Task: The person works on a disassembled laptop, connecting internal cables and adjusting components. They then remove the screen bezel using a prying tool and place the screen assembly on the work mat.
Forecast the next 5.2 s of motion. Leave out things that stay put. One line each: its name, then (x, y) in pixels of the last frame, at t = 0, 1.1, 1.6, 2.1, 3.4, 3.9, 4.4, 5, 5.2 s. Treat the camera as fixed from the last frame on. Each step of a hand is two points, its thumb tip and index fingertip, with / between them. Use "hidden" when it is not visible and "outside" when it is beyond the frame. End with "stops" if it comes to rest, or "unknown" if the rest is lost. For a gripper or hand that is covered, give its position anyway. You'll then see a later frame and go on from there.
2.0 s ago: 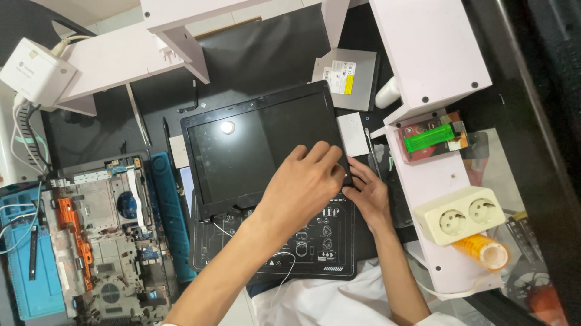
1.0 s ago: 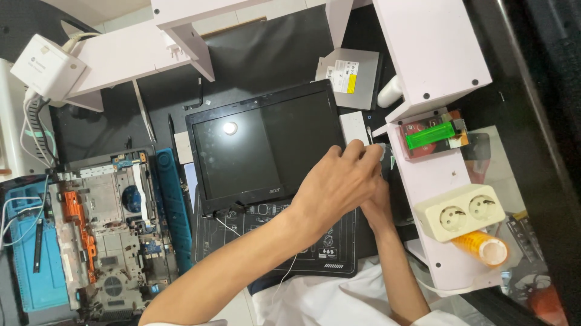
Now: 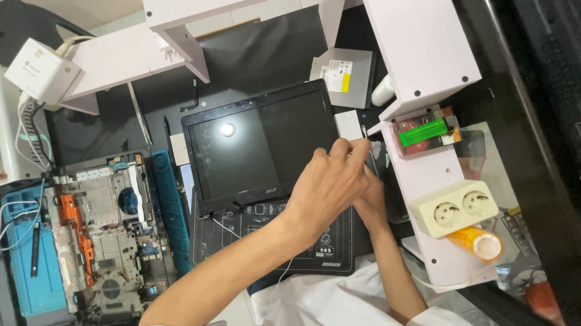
black-handled screwdriver: hidden (218, 191) (119, 210) (170, 207) (173, 200) stops
left hand: (342, 176)/(339, 171) (213, 192)/(211, 191) (125, 235)/(130, 238) (179, 210)/(180, 215) (199, 225)/(202, 215) (196, 226)/(198, 213) (199, 226)/(199, 215) (197, 220)/(197, 210) (217, 217)/(202, 202)
right hand: (342, 185)/(346, 163) (287, 171)/(285, 166) (189, 203)/(186, 201) (265, 210)/(256, 182) (274, 206)/(274, 186) (265, 207)/(257, 189) (254, 211)/(249, 196) (254, 214)/(253, 197) (252, 217)/(254, 200)

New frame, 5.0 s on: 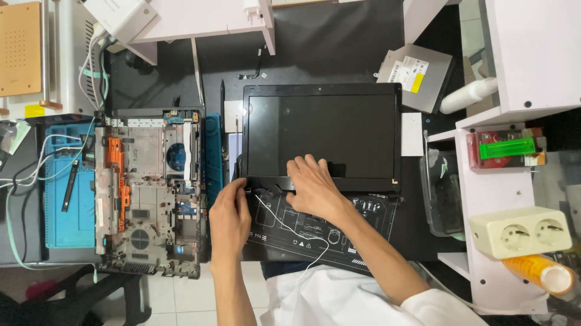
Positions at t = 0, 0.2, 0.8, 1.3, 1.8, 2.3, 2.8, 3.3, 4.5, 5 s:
left hand: (241, 189)/(242, 179) (262, 189)/(250, 171) (273, 193)/(268, 173) (242, 195)/(242, 181) (245, 195)/(238, 185) (246, 194)/(238, 187) (246, 190)/(239, 187) (249, 189)/(233, 180) (325, 192)/(324, 172) (327, 193)/(325, 174)
right hand: (293, 195)/(295, 178) (290, 198)/(295, 182) (293, 197)/(293, 181) (282, 198)/(287, 178) (263, 193)/(269, 175) (266, 189)/(267, 176) (269, 186)/(265, 171) (264, 189)/(264, 171) (351, 196)/(351, 177) (371, 197)/(368, 176)

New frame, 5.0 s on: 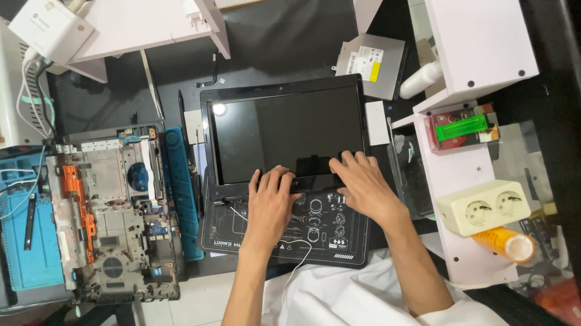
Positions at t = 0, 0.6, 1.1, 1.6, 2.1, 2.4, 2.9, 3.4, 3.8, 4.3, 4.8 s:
left hand: (297, 193)/(292, 174) (298, 193)/(293, 175) (300, 193)/(293, 174) (301, 195)/(293, 175) (300, 193)/(293, 174) (301, 194)/(292, 176) (346, 193)/(342, 171) (358, 192)/(354, 171) stops
right hand: (342, 190)/(336, 169) (343, 189)/(333, 169) (348, 190)/(337, 173) (346, 193)/(338, 175) (394, 168)/(385, 156) (390, 170)/(384, 159) (379, 173)/(378, 158) (367, 166)/(374, 161) (367, 162)/(372, 165) (369, 162)/(373, 166) (361, 171)/(373, 164)

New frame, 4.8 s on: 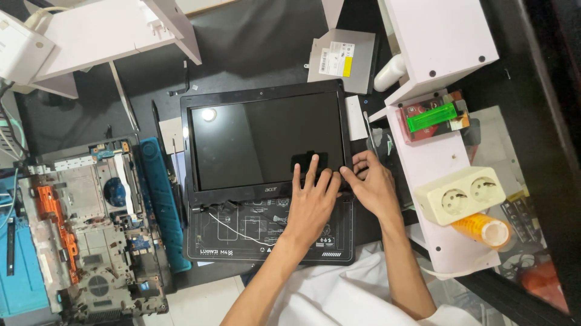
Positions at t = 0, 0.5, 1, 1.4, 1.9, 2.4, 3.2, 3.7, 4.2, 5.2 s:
black Acer screen bezel: (268, 142) (269, 142) (268, 143) (271, 141) (268, 137) (267, 138) (248, 140) (90, 204) (76, 241) (86, 233)
left hand: (339, 194)/(338, 172) (339, 194)/(338, 171) (340, 193)/(338, 173) (344, 195)/(339, 172) (343, 198)/(337, 173) (231, 185)/(209, 166) (166, 198)/(165, 193) (94, 300)/(80, 304) (88, 321)/outside (204, 210)/(195, 201)
right hand: (344, 169)/(356, 162) (345, 166)/(358, 161) (346, 164)/(356, 158) (350, 155)/(354, 153) (363, 126)/(348, 115) (352, 136)/(347, 116) (334, 119)/(336, 95) (124, 124)/(91, 100) (79, 160)/(42, 154) (324, 146)/(337, 115)

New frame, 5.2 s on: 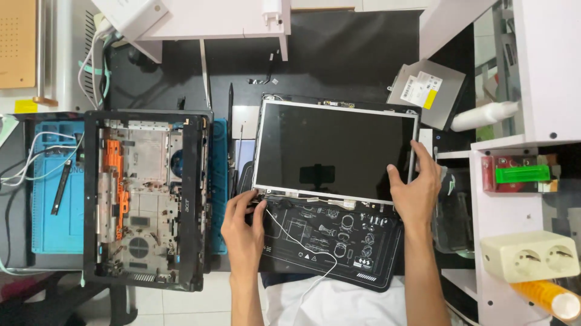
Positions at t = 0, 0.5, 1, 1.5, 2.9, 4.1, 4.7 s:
laptop LCD screen assembly: (336, 151) (331, 145) (333, 143) (328, 141) (331, 136) (328, 137) (327, 138)
black work mat with white diagrams: (320, 228) (320, 228) (314, 227) (316, 220) (325, 210) stops
left hand: (263, 201)/(255, 190) (266, 200)/(250, 188) (332, 244)/(329, 219) (343, 245)/(337, 215) (346, 193)/(351, 175) (320, 230)/(323, 218) (320, 230)/(323, 217)
right hand: (390, 168)/(413, 142) (392, 172)/(400, 156) (399, 225)/(420, 210) (409, 209)/(425, 193) (431, 185)/(431, 173) (403, 187)/(417, 172) (405, 187)/(414, 175)

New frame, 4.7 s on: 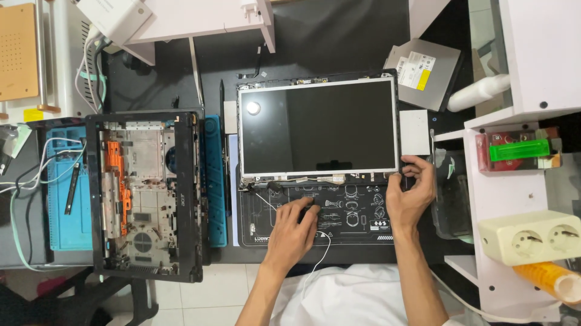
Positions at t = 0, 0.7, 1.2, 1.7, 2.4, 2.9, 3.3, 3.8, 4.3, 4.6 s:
black-handled screwdriver: hidden hidden hidden hidden (211, 188) (217, 184) (222, 183) (228, 178) stops
left hand: (314, 219)/(316, 206) (228, 192)/(221, 190) (232, 194)/(224, 198) (234, 197)/(226, 202) (206, 198)/(204, 191) (206, 194)/(212, 188) (206, 193)/(216, 186) (220, 181)/(222, 179) (220, 178)/(221, 168) (222, 182)/(220, 168)
right hand: (399, 172)/(407, 159) (400, 174)/(405, 162) (400, 175)/(403, 163) (401, 175)/(403, 164) (269, 192)/(270, 176) (264, 192)/(266, 181) (264, 192)/(266, 181) (265, 192)/(267, 180) stops

